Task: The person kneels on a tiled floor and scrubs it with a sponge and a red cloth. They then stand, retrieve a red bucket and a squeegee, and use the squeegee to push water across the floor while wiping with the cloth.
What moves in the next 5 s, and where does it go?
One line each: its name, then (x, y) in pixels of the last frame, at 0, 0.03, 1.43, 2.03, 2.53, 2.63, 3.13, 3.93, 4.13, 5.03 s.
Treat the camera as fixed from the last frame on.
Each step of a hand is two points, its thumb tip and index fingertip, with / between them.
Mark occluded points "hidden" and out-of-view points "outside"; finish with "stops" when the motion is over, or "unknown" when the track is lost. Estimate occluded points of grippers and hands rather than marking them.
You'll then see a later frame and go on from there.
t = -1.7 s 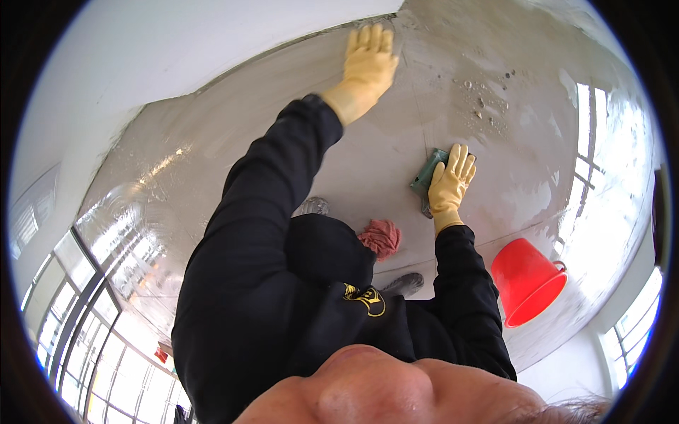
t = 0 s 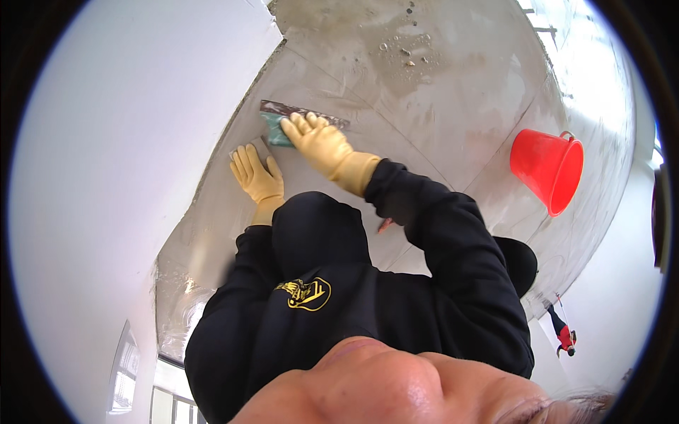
green hand squeegee: (292, 122) (289, 120) (333, 106) (385, 40) (368, 69) (389, 18) (420, 13) (388, 22) (408, 69) (487, 70)
flat grayish-white sponge pad: (255, 155) (255, 154) (253, 156) (255, 159) (254, 158) (254, 159) (252, 159) (251, 158) (252, 158) (271, 110)
left hand: (270, 157)/(250, 145) (270, 157)/(250, 145) (268, 159)/(248, 148) (266, 159)/(246, 149) (266, 160)/(246, 149) (266, 160)/(245, 150) (265, 161)/(245, 150) (265, 161)/(245, 150) (265, 160)/(245, 149) (283, 118)/(275, 94)
right hand: (313, 136)/(295, 110) (307, 137)/(289, 111) (350, 115)/(345, 89) (405, 59)/(401, 50) (390, 82)/(390, 69) (410, 43)/(408, 34) (428, 41)/(426, 40) (406, 49)/(405, 43) (421, 95)/(420, 82) (490, 86)/(497, 79)

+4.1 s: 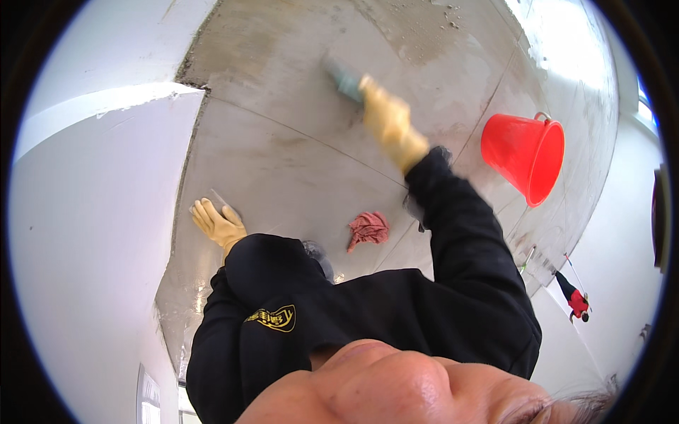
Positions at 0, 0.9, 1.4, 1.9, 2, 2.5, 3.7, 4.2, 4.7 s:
green hand squeegee: (347, 82) (441, 60) (457, 65) (457, 65) (457, 65) (457, 65) (443, 50) (216, 81) (214, 79)
flat grayish-white sponge pad: (212, 206) (220, 155) (221, 158) (250, 134) (251, 145) (258, 102) (319, 111) stops
left hand: (224, 205)/(204, 198) (233, 160)/(220, 138) (241, 159)/(214, 150) (218, 182)/(202, 183) (218, 188)/(200, 191) stops
right hand: (368, 105)/(365, 91) (447, 76)/(455, 67) (346, 120)/(340, 117) (261, 150)/(237, 144) (256, 151)/(231, 146) (259, 103)/(234, 93) (443, 57)/(453, 55) (218, 81)/(233, 73) (220, 76)/(233, 71)

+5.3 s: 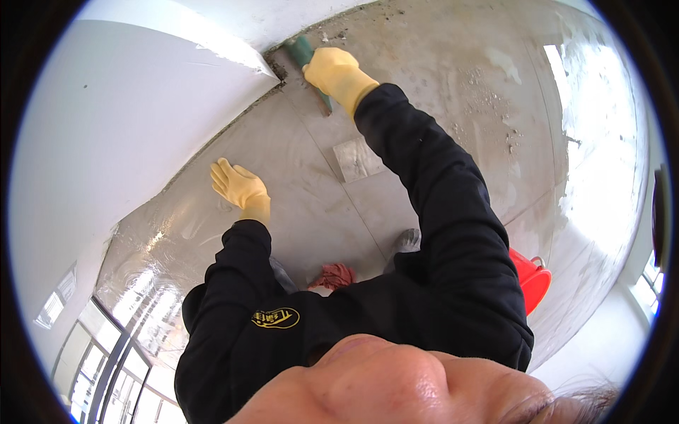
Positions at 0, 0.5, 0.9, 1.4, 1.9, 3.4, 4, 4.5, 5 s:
green hand squeegee: (308, 66) (294, 82) (306, 78) (298, 77) (453, 42) (494, 180) stops
flat grayish-white sponge pad: (359, 159) (359, 159) (359, 159) (359, 159) (359, 159) (359, 159) (564, 253) stops
left hand: (235, 167)/(224, 160) (234, 166)/(224, 160) (235, 166)/(224, 160) (234, 166)/(223, 160) (234, 166)/(222, 159) (246, 158)/(231, 149) (257, 144)/(245, 134) (255, 142)/(240, 131) (265, 127)/(249, 116)
right hand: (303, 72)/(312, 72) (297, 80)/(310, 82) (300, 79)/(315, 82) (304, 70)/(320, 71) (458, 47)/(456, 44) (360, 175)/(351, 145) (559, 252)/(563, 245) (488, 278)/(491, 274) (560, 260)/(562, 251)

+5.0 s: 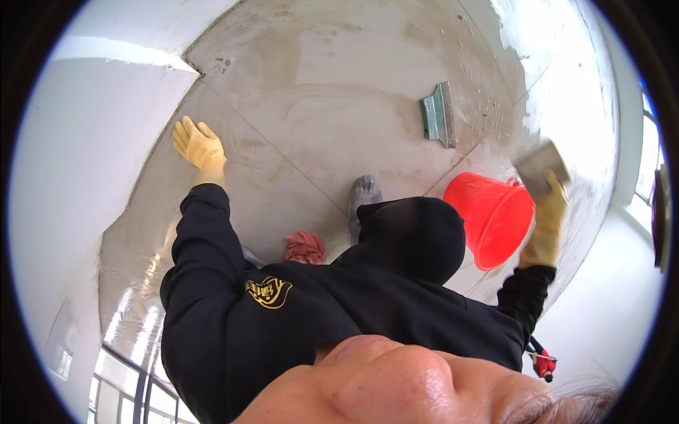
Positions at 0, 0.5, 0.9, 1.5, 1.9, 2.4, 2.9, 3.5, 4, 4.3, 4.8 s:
flat grayish-white sponge pad: (541, 170) (301, 76) (306, 76) (237, 76) (227, 68) (234, 36) (284, 3) (250, 19) outside outside (263, 17)
left hand: (201, 122)/(185, 117) (203, 127)/(187, 120) (204, 131)/(188, 123) stops
right hand: (537, 173)/(537, 165) (305, 85)/(300, 57) (307, 74)/(311, 57) (237, 89)/(232, 80) (233, 79)/(211, 70) (242, 61)/(222, 51) (268, 11)/(271, 2) (240, 33)/(239, 24) outside outside (269, 13)/(265, 2)

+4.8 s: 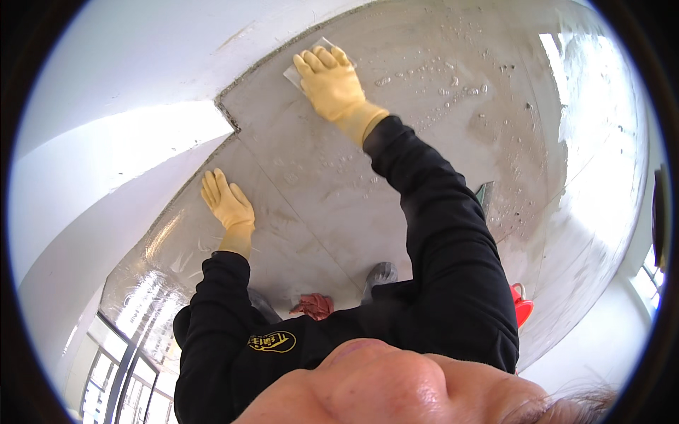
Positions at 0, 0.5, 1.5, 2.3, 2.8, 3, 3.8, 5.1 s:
flat grayish-white sponge pad: (315, 67) (334, 84) (352, 51) (364, 102) (305, 141) (316, 90) (371, 189) (501, 161)
left hand: (233, 184)/(217, 170) (233, 183)/(216, 168) (235, 182)/(219, 167) (236, 177)/(220, 163) (239, 174)/(222, 160) (241, 173)/(223, 159) (306, 251)/(310, 238) (426, 168)/(427, 159)
right hand: (323, 61)/(321, 44) (344, 94)/(338, 74) (358, 61)/(361, 37) (362, 115)/(363, 89) (311, 136)/(300, 113) (303, 109)/(297, 82) (373, 199)/(358, 178) (485, 157)/(496, 142)

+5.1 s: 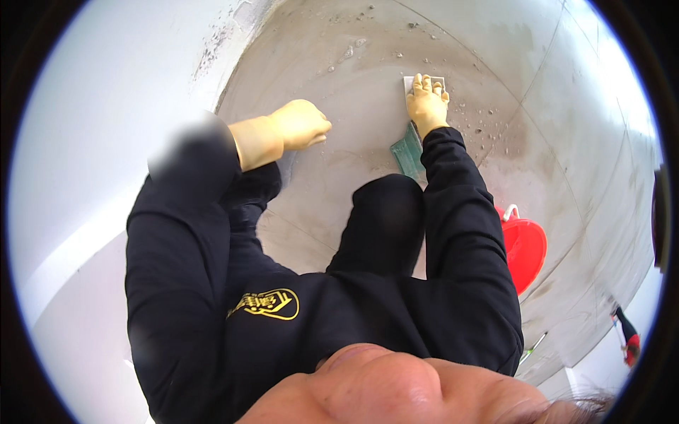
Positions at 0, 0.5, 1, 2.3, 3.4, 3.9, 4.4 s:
green hand squeegee: (408, 152) (408, 152) (408, 152) (347, 20) outside outside (344, 20)
flat grayish-white sponge pad: (424, 90) (389, 99) (339, 85) (352, 98) stops
left hand: (321, 139)/(318, 132) (367, 121)/(378, 92) (329, 104)/(336, 82) (342, 100)/(350, 85) (336, 107)/(343, 98) (343, 102)/(351, 87) (341, 105)/(349, 89)
right hand: (412, 97)/(418, 77) (370, 106)/(371, 94) (412, 118)/(416, 113) (354, 31)/(360, 40) (308, 4)/(318, 10) (373, 5)/(372, 14) (347, 32)/(361, 39)

